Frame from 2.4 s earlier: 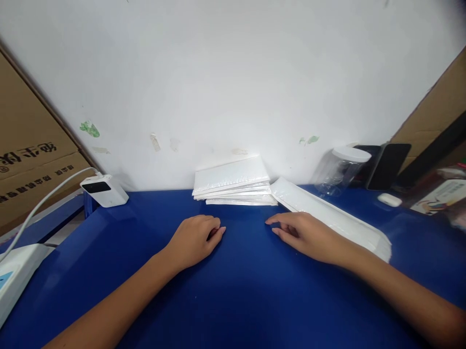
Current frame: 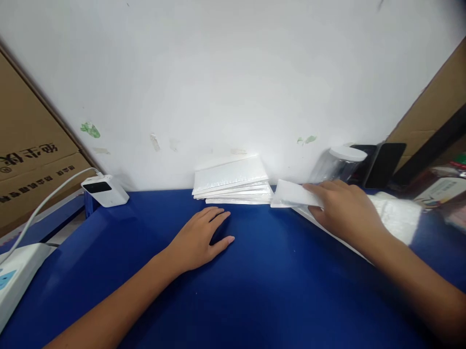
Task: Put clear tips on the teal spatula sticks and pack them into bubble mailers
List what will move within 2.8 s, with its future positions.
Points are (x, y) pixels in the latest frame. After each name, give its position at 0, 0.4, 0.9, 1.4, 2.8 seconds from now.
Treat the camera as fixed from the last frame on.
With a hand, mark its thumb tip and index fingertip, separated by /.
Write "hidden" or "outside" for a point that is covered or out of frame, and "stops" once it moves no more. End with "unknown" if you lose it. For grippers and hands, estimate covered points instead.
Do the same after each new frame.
filled white bubble mailer: (348, 206) (287, 250) (246, 216) (252, 228) (251, 224)
left hand: (233, 238)/(232, 213) (256, 274)/(263, 219) (227, 243)/(232, 214) (228, 256)/(235, 228) (236, 224)/(232, 197)
right hand: (313, 201)/(305, 187) (277, 255)/(249, 234) (300, 195)/(292, 195) (276, 221)/(275, 214) (274, 232)/(261, 223)

